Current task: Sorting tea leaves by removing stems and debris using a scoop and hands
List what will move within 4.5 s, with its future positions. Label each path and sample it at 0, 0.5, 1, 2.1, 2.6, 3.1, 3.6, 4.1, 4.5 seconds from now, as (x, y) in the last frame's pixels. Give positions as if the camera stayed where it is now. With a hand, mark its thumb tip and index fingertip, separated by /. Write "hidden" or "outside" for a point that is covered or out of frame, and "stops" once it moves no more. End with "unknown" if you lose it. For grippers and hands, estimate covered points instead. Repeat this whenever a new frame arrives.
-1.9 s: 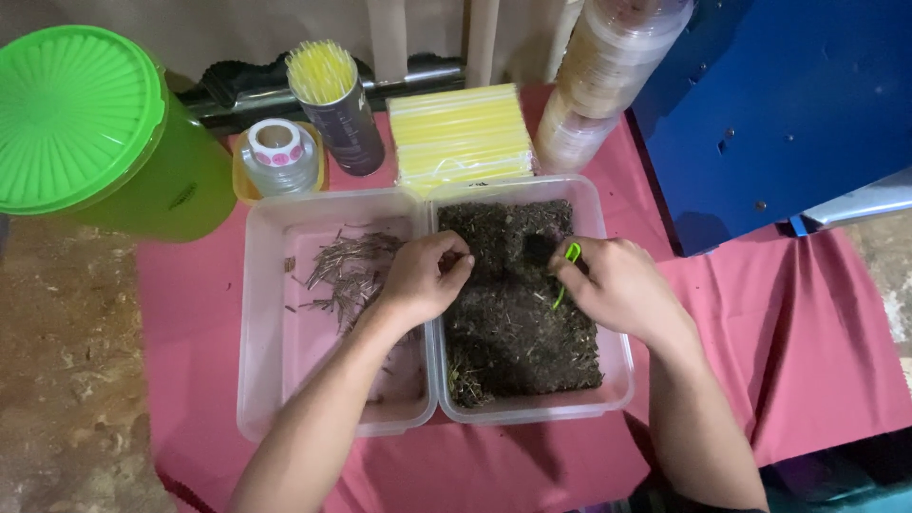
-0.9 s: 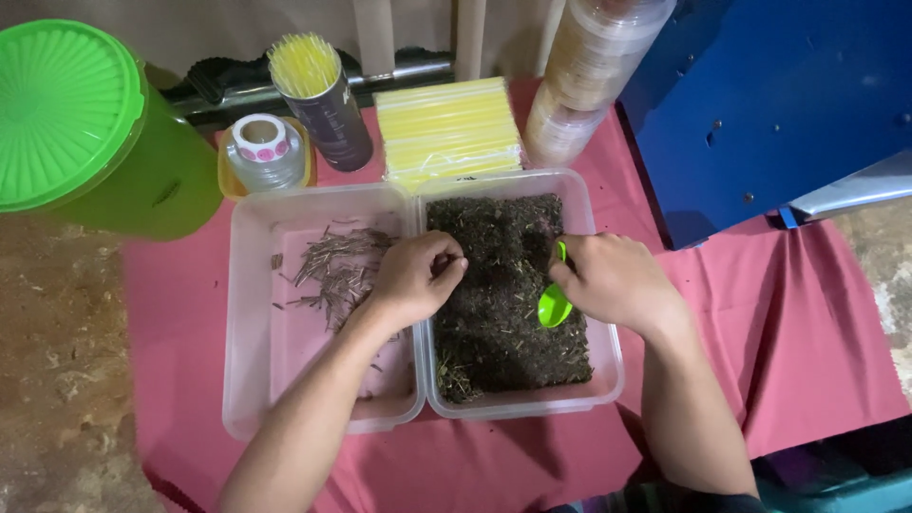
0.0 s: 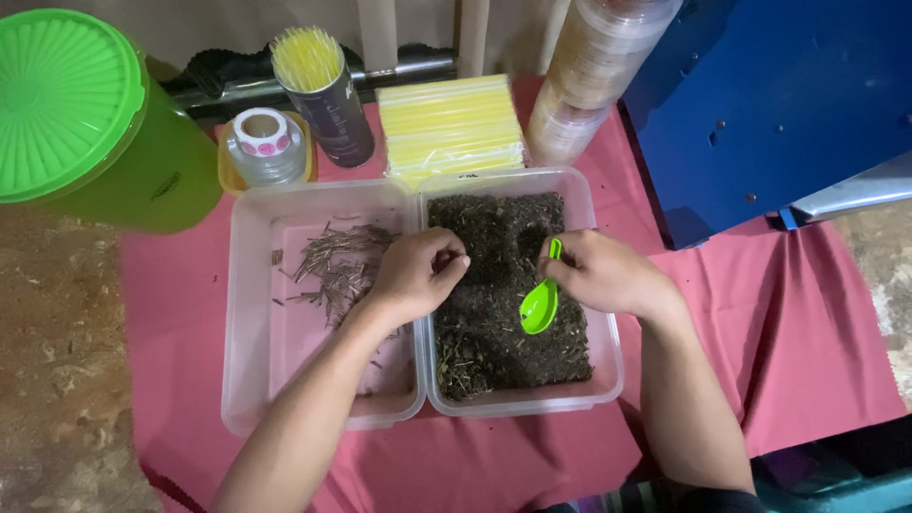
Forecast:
green plastic scoop: (542, 296) (527, 271) (498, 272) (510, 255) (528, 253) (535, 249) (566, 253) (566, 278) (557, 274)
left hand: (462, 254)/(467, 255) (466, 259)/(467, 255) (473, 276)/(464, 268) (465, 252)/(467, 251) (413, 259)/(414, 274) (348, 277)/(355, 295) (466, 268)/(459, 277) (461, 260)/(459, 263) (461, 257)/(456, 260)
right hand: (542, 264)/(555, 286) (543, 241)/(537, 254) (516, 251)/(506, 251) (526, 250)/(522, 239) (543, 242)/(535, 231) (549, 234)/(542, 228) (574, 237)/(584, 246) (566, 247)/(585, 258) (559, 244)/(565, 252)

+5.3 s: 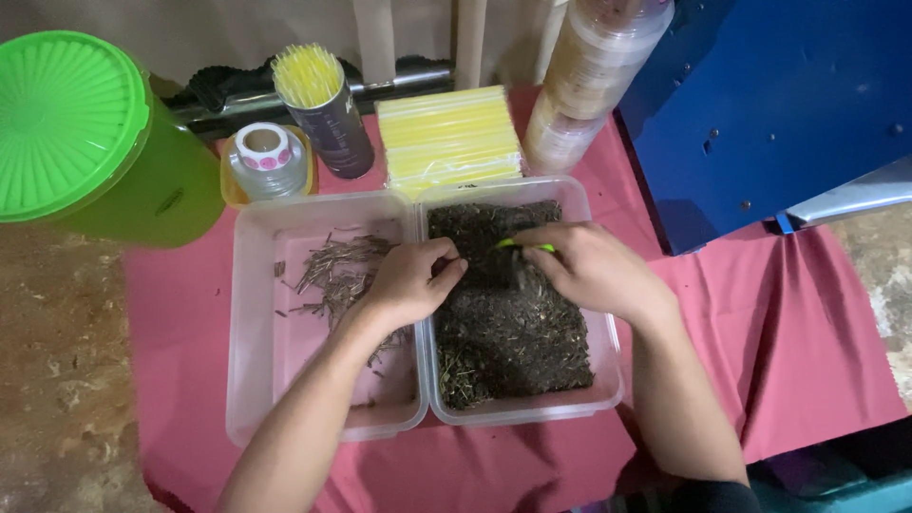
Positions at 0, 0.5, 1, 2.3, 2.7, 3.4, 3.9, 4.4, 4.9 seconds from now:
green plastic scoop: (524, 245) (546, 206) (496, 208) (517, 303) (515, 318) (512, 269) (505, 245) (486, 316) (488, 258)
left hand: (461, 259)/(456, 267) (455, 250)/(453, 271) (442, 232)/(450, 253) (449, 235)/(453, 252) (463, 245)/(449, 266) (453, 245)/(451, 265) stops
right hand: (525, 248)/(506, 245) (549, 226)/(555, 217) (494, 212)/(480, 205) (538, 338)/(519, 318) (545, 375)/(523, 337) (527, 291)/(524, 289) (519, 270)/(511, 263) (501, 317)/(502, 321) (504, 254)/(497, 253)

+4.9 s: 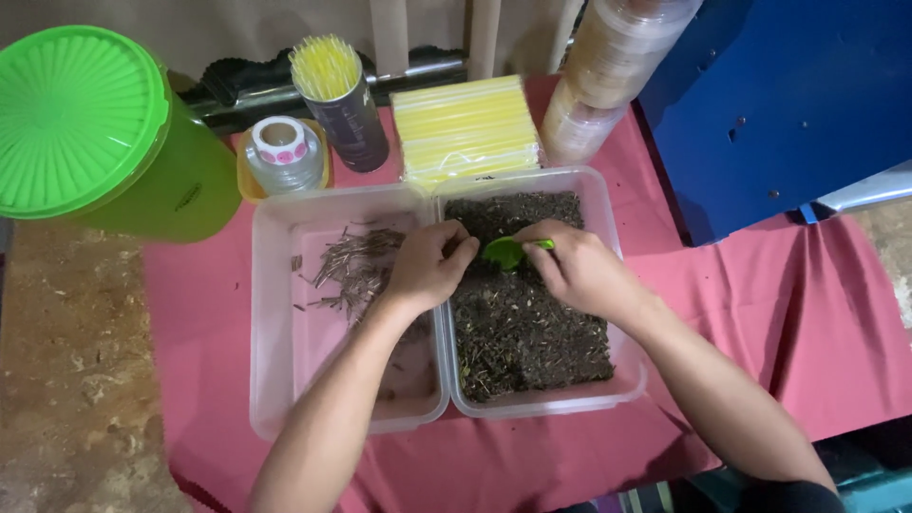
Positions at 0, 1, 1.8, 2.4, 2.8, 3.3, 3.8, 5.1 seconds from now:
green plastic scoop: (510, 251) (548, 246) (546, 278) (547, 274) (542, 258) (548, 265) (539, 268) (519, 230)
left hand: (472, 234)/(470, 257) (473, 233)/(470, 252) (497, 330)/(493, 328) (499, 318)/(495, 332) (473, 286)/(483, 279) (487, 276)/(491, 268) (480, 283)/(484, 275) (471, 229)/(476, 229)
right hand: (526, 246)/(519, 246) (559, 234)/(561, 235) (560, 259)/(556, 267) (558, 267)/(549, 262) (557, 253)/(555, 248) (558, 259)/(557, 253) (550, 265)/(547, 258) (523, 239)/(509, 238)

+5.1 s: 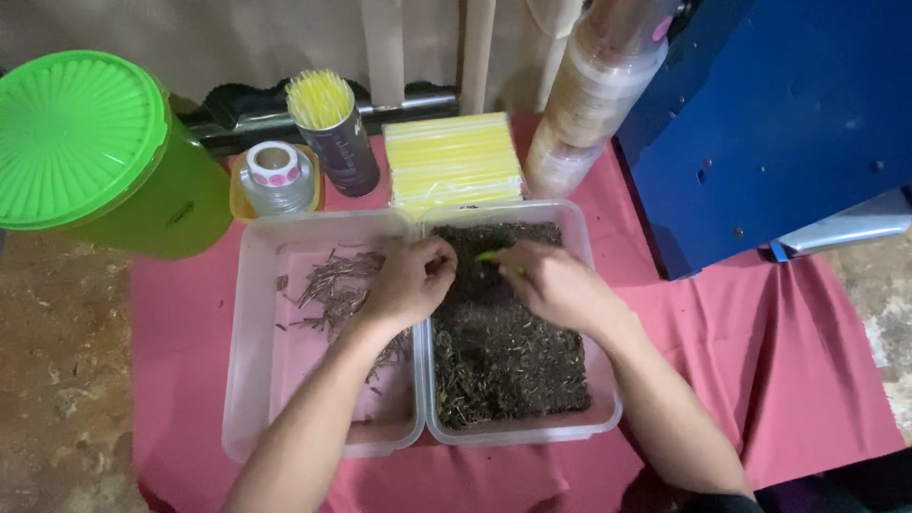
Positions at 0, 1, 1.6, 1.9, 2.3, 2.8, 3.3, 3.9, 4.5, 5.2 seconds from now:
green plastic scoop: (497, 258) (558, 255) (556, 231) (556, 269) (556, 319) (524, 260) (563, 350) (499, 267) (540, 288) (539, 335)
left hand: (454, 255)/(459, 255) (458, 274)/(464, 273) (458, 272)/(461, 267) (458, 268)/(464, 267) (458, 270)/(462, 267) (458, 267)/(462, 262) (460, 274)/(462, 268) (459, 272)/(464, 267) stops
right hand: (501, 267)/(488, 265) (570, 248)/(573, 248) (568, 241)/(563, 236) (575, 284)/(572, 288) (541, 298)/(562, 314) (531, 266)/(524, 258) (534, 318)/(554, 322) (508, 280)/(495, 272) (546, 268)/(543, 276) (530, 286)/(542, 309)

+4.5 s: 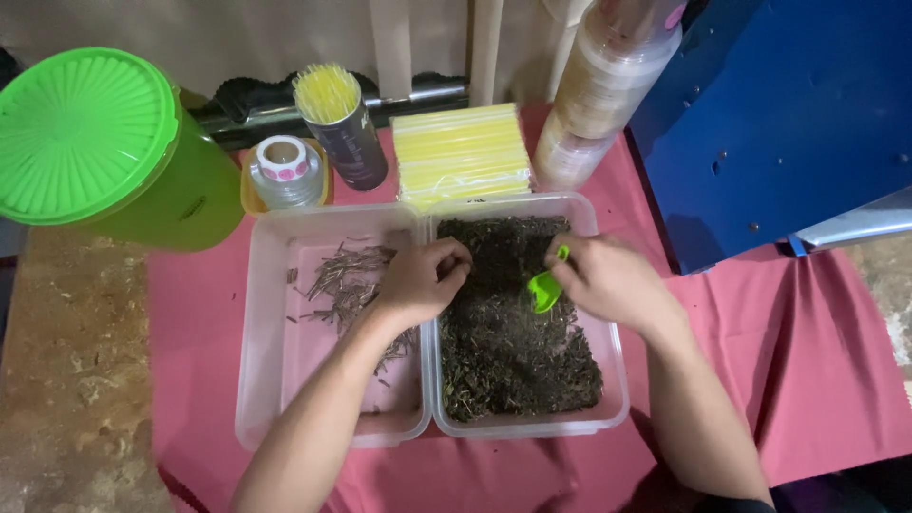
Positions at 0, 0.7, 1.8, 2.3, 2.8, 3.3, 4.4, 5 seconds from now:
green plastic scoop: (547, 285) (546, 333) (547, 323) (562, 312) (539, 316) (528, 299) (503, 292) (533, 267)
left hand: (464, 266)/(472, 263) (464, 263)/(472, 259) (464, 266)/(472, 262) (467, 268)/(470, 275) (465, 263)/(472, 272) (468, 268)/(471, 270) (476, 295)/(472, 291) (455, 261)/(457, 275)
right hand: (554, 266)/(550, 273) (537, 283)/(549, 306) (551, 288)/(549, 304) (566, 278)/(569, 287) (545, 289)/(535, 292) (542, 264)/(547, 286) (521, 275)/(516, 267) (550, 262)/(543, 256)

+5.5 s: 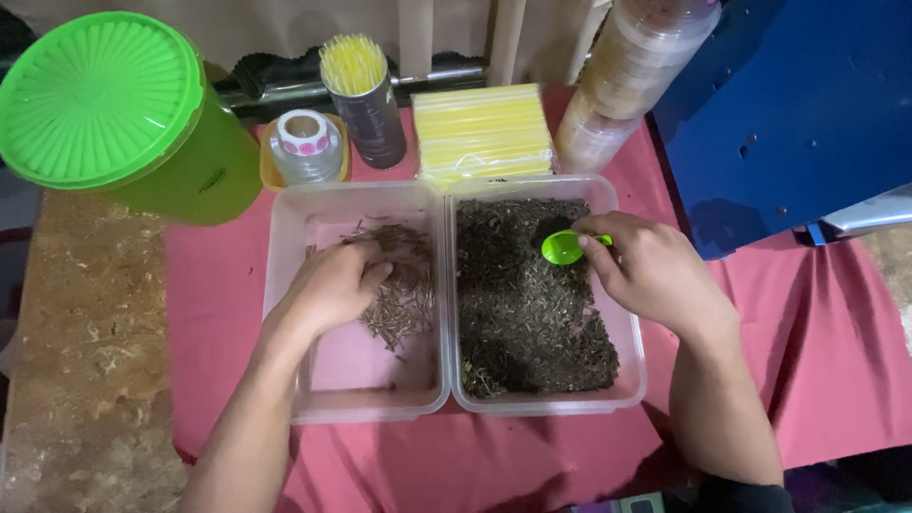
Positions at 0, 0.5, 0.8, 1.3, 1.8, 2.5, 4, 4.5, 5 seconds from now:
green plastic scoop: (569, 247) (588, 257) (575, 247) (611, 354) (576, 285) (542, 252) (570, 227) (547, 210) (530, 247)
left hand: (385, 268)/(381, 277) (473, 278)/(457, 288) (476, 265)/(463, 276) (468, 267)/(455, 280) (490, 258)/(463, 280) (490, 246)/(464, 273) (481, 251)/(471, 256) (479, 252)/(473, 260) (480, 258)/(475, 262)
right hand: (583, 238)/(575, 229) (588, 252)/(593, 258) (585, 238)/(582, 239) (581, 319)/(607, 327) (574, 273)/(572, 291) (560, 258)/(547, 247) (578, 229)/(572, 230) (562, 217)/(554, 205) (542, 232)/(532, 235)

